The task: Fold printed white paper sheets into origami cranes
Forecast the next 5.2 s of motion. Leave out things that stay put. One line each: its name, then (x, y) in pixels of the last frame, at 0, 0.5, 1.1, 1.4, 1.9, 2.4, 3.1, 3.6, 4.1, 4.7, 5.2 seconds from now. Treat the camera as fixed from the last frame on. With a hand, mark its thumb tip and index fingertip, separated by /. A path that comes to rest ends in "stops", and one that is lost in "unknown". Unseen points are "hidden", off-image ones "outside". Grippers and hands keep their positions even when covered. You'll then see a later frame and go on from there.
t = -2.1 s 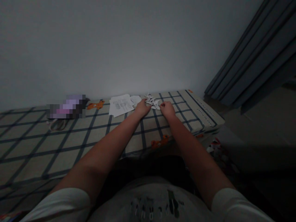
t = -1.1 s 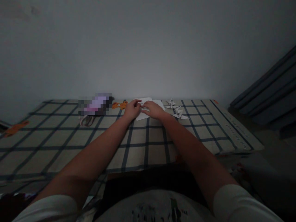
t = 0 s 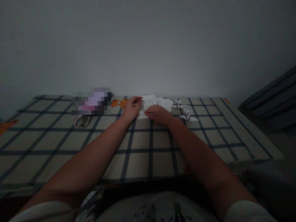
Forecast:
printed white paper sheet: (148, 106) (145, 104) (139, 96) (143, 95) (145, 95) (144, 98) (143, 98) (144, 98) (145, 96) stops
right hand: (146, 115)/(145, 115) (150, 103)/(153, 106) (145, 109)/(144, 109) (149, 104)/(149, 104) (151, 101)/(154, 100) (152, 100)/(152, 101) (152, 100)/(152, 103) (152, 100)/(152, 103) (153, 97)/(154, 103) (152, 99)/(154, 102) (152, 99)/(154, 102)

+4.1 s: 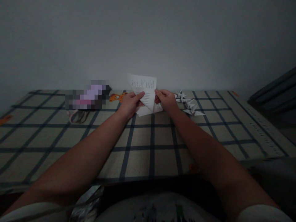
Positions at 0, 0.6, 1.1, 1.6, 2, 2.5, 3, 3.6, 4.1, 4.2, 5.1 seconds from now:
printed white paper sheet: (145, 89) (147, 89) (146, 91) (147, 89) (146, 87) (143, 86) (142, 87) (145, 88) (146, 85) (147, 85) (148, 81)
left hand: (145, 92)/(145, 94) (140, 88)/(141, 93) (136, 87)/(136, 90) unknown
right hand: (154, 89)/(154, 96) (153, 92)/(155, 95) (153, 92)/(155, 96) (154, 92)/(156, 95) (154, 88)/(154, 96) (151, 97)/(151, 99) (150, 97)/(151, 99) (151, 94)/(152, 96) (154, 90)/(155, 94) (155, 90)/(155, 94) (151, 93)/(151, 96)

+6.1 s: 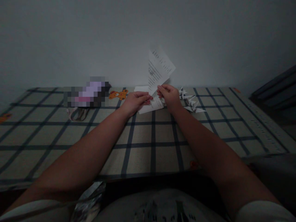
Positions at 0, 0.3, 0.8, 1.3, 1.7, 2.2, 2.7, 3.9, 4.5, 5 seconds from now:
printed white paper sheet: (158, 70) (154, 72) (150, 77) (148, 83) (147, 84) (144, 83) (140, 84) (130, 79) (139, 82) (141, 86)
left hand: (152, 97)/(151, 96) (152, 97)/(150, 98) (149, 92)/(147, 96) (149, 95)/(149, 95) (148, 91)/(148, 94) (147, 90)/(146, 93) (149, 94)/(148, 91) (142, 86)/(140, 85) (151, 92)/(150, 90) (156, 95)/(154, 93)
right hand: (157, 85)/(157, 89) (154, 88)/(155, 91) (151, 93)/(153, 96) (153, 90)/(155, 94) (152, 89)/(154, 96) (150, 90)/(152, 98) (149, 97)/(151, 101) (149, 103)/(149, 105) (155, 86)/(153, 93) (156, 83)/(155, 90)

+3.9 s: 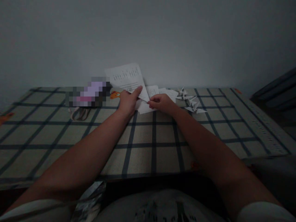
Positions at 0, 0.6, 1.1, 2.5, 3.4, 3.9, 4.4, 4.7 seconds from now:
printed white paper sheet: (129, 80) (138, 83) (140, 86) (156, 82) (153, 82) (153, 82) stops
left hand: (142, 86)/(140, 86) (151, 93)/(149, 91) (156, 96)/(154, 94) (162, 106)/(162, 110) (159, 101)/(157, 102) (157, 99)/(155, 100) (154, 96)/(151, 98) (152, 94)/(150, 96)
right hand: (148, 103)/(149, 106) (155, 86)/(153, 93) (156, 83)/(155, 91) (167, 79)/(161, 85) (164, 80)/(159, 85) stops

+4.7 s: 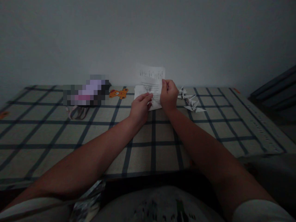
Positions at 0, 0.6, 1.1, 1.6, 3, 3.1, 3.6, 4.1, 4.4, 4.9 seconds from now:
printed white paper sheet: (152, 81) (149, 85) (149, 85) (146, 85) (150, 83) (150, 82) (150, 80) (153, 83) (156, 81) (155, 88)
left hand: (153, 93)/(151, 95) (145, 89)/(144, 92) (141, 86)/(139, 90) (136, 84)/(135, 89) (146, 84)/(144, 92) (144, 82)/(142, 91) (142, 83)/(137, 84) (144, 92)/(142, 85) (145, 86)/(143, 92) (153, 98)/(152, 95)
right hand: (164, 80)/(161, 85) (161, 80)/(159, 86) (160, 81)/(158, 87) (159, 81)/(158, 87) (158, 80)/(159, 88) (157, 81)/(159, 89) (159, 80)/(158, 83) (161, 85)/(162, 84) (164, 80)/(164, 82) (162, 80)/(165, 76)

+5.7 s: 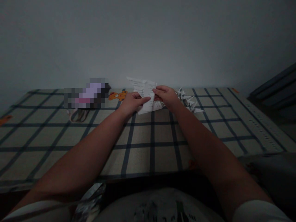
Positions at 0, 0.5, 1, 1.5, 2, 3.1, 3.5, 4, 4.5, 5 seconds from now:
printed white paper sheet: (146, 90) (146, 94) (146, 94) (146, 95) (144, 92) (140, 88) (138, 86) (133, 84) (142, 91) (145, 92)
right hand: (151, 89)/(152, 90) (151, 87)/(152, 90) (151, 86)/(153, 89) (154, 83)/(153, 90) (151, 89)/(151, 92) (150, 95)/(149, 96) (149, 97)/(149, 97) (149, 100)/(147, 97) (150, 96)/(151, 96) (153, 88)/(154, 88)

